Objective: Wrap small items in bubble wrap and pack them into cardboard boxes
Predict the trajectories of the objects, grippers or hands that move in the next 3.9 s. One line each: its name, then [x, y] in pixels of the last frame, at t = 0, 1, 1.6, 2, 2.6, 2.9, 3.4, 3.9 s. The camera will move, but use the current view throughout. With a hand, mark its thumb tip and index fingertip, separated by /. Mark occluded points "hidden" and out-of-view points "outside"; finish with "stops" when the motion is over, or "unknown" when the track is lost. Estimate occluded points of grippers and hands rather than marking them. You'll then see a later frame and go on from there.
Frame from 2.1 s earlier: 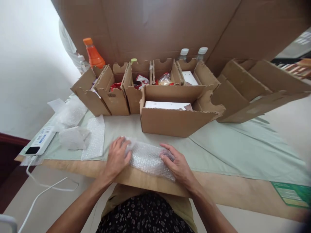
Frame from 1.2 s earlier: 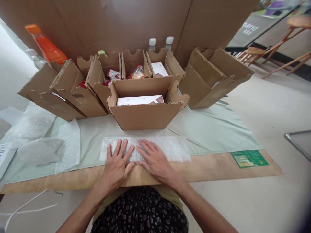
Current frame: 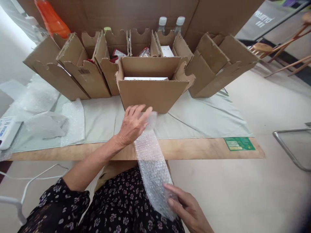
long bubble wrap sheet: [153, 165] [133, 143] [133, 141] [131, 141] [130, 139] [134, 147] [160, 123] [180, 80]
left hand: [146, 123]/[149, 115] [124, 160]/[123, 142] [127, 154]/[130, 150] [128, 156]/[130, 149] [124, 152]/[125, 145] [129, 144]/[132, 140] [138, 140]/[139, 134] [142, 141]/[147, 136]
right hand: [169, 196]/[163, 185] [149, 166]/[139, 159] [144, 154]/[142, 145] [141, 153]/[135, 148] [136, 146]/[133, 142] [146, 145]/[145, 136] [173, 125]/[174, 116] [173, 78]/[177, 77]

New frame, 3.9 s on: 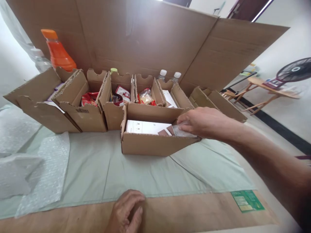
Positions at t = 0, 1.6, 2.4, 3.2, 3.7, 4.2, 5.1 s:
cardboard box holding a white carton: [155, 133] [207, 175] [224, 167] [212, 142] [205, 127] [194, 113] [189, 109]
cardboard box holding a white carton: [174, 96] [174, 96] [174, 96] [174, 96] [174, 96] [174, 96] [178, 131]
left hand: [138, 205]/[146, 201] [153, 215]/[140, 169] [185, 152]/[185, 134] unknown

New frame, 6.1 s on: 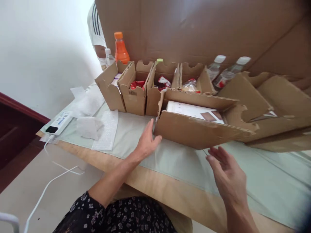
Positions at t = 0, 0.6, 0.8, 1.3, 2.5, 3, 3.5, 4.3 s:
cardboard box holding a white carton: [237, 165] [194, 122] stops
short bubble wrap sheet: [107, 130] [108, 126] [116, 139] [181, 173] [175, 166] [174, 166] [176, 192] [176, 171]
right hand: [206, 154]/[211, 145] [111, 138]/[107, 140] [127, 141]/[120, 142] [229, 175]/[224, 168] [194, 176]/[189, 166] [199, 171]/[197, 167] [187, 229]/[178, 211] [184, 196]/[176, 188]

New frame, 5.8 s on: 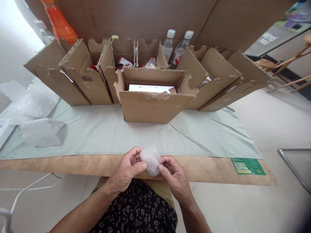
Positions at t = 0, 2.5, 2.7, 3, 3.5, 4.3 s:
cardboard box holding a white carton: [154, 98] [154, 98] [154, 98] [154, 98] [154, 98] [165, 104]
short bubble wrap sheet: [151, 160] [182, 91] [182, 92] [182, 93] [181, 94] hidden
left hand: [150, 162]/[148, 155] [149, 141]/[153, 142] [149, 140]/[153, 142] [150, 140]/[153, 141] [150, 140]/[154, 141] [137, 127]/[131, 111]
right hand: [158, 164]/[158, 163] [184, 84]/[181, 90] unknown

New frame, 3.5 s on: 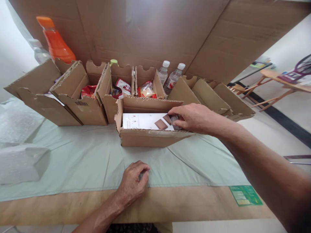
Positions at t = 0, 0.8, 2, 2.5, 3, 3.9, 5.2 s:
cardboard box holding a white carton: [153, 126] [163, 135] [149, 176] [150, 168] [193, 152] [175, 116] [180, 102]
short bubble wrap sheet: [177, 123] hidden [174, 191] [170, 187] hidden hidden hidden
left hand: [146, 171]/[150, 173] [133, 161]/[127, 142] [117, 180]/[110, 156] [115, 184]/[103, 158] [155, 160]/[150, 137] [150, 160]/[150, 140] [148, 157]/[150, 144]
right hand: [176, 120]/[169, 116] [182, 160]/[183, 154] [165, 227]/[177, 211] [164, 210]/[181, 164] [181, 182]/[221, 172] [163, 136]/[196, 129] [152, 119]/[152, 103]

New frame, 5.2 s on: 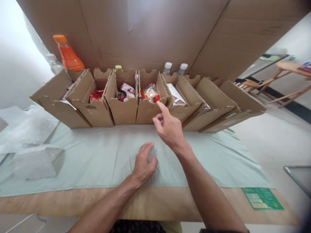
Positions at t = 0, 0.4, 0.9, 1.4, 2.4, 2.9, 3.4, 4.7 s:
cardboard box holding a red snack bag: [152, 98] [153, 109] [192, 175] [170, 144] hidden hidden [162, 134] [174, 129]
left hand: [154, 157]/[156, 144] [131, 140]/[125, 129] [138, 178]/[129, 155] [140, 169]/[135, 152] unknown
right hand: [156, 119]/[156, 104] [154, 126]/[152, 125] [253, 225]/[272, 197] [186, 168]/[185, 162] unknown

